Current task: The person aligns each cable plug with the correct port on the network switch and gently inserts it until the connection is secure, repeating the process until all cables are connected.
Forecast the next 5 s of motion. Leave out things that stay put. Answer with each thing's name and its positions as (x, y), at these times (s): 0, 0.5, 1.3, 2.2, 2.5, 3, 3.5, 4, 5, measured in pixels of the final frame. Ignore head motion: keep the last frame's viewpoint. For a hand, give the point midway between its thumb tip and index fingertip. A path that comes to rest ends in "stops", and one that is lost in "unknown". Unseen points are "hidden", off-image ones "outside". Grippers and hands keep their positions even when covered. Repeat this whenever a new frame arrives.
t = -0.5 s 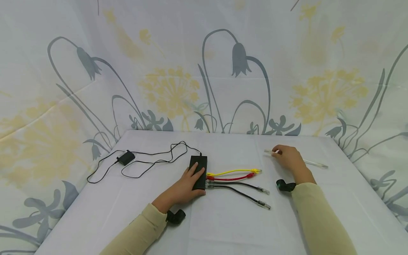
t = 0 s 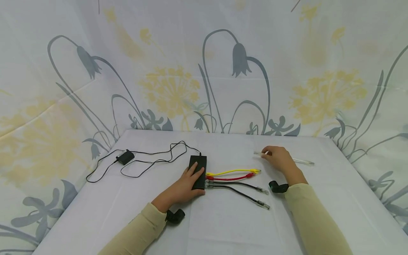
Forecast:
white network cable: (293, 159) (283, 159) (271, 160) (260, 160) (258, 161) (251, 162) (245, 163) (249, 172) (248, 172)
right hand: (263, 155) (254, 156) (242, 160) (232, 162) (230, 164) (224, 167) (218, 169) stops

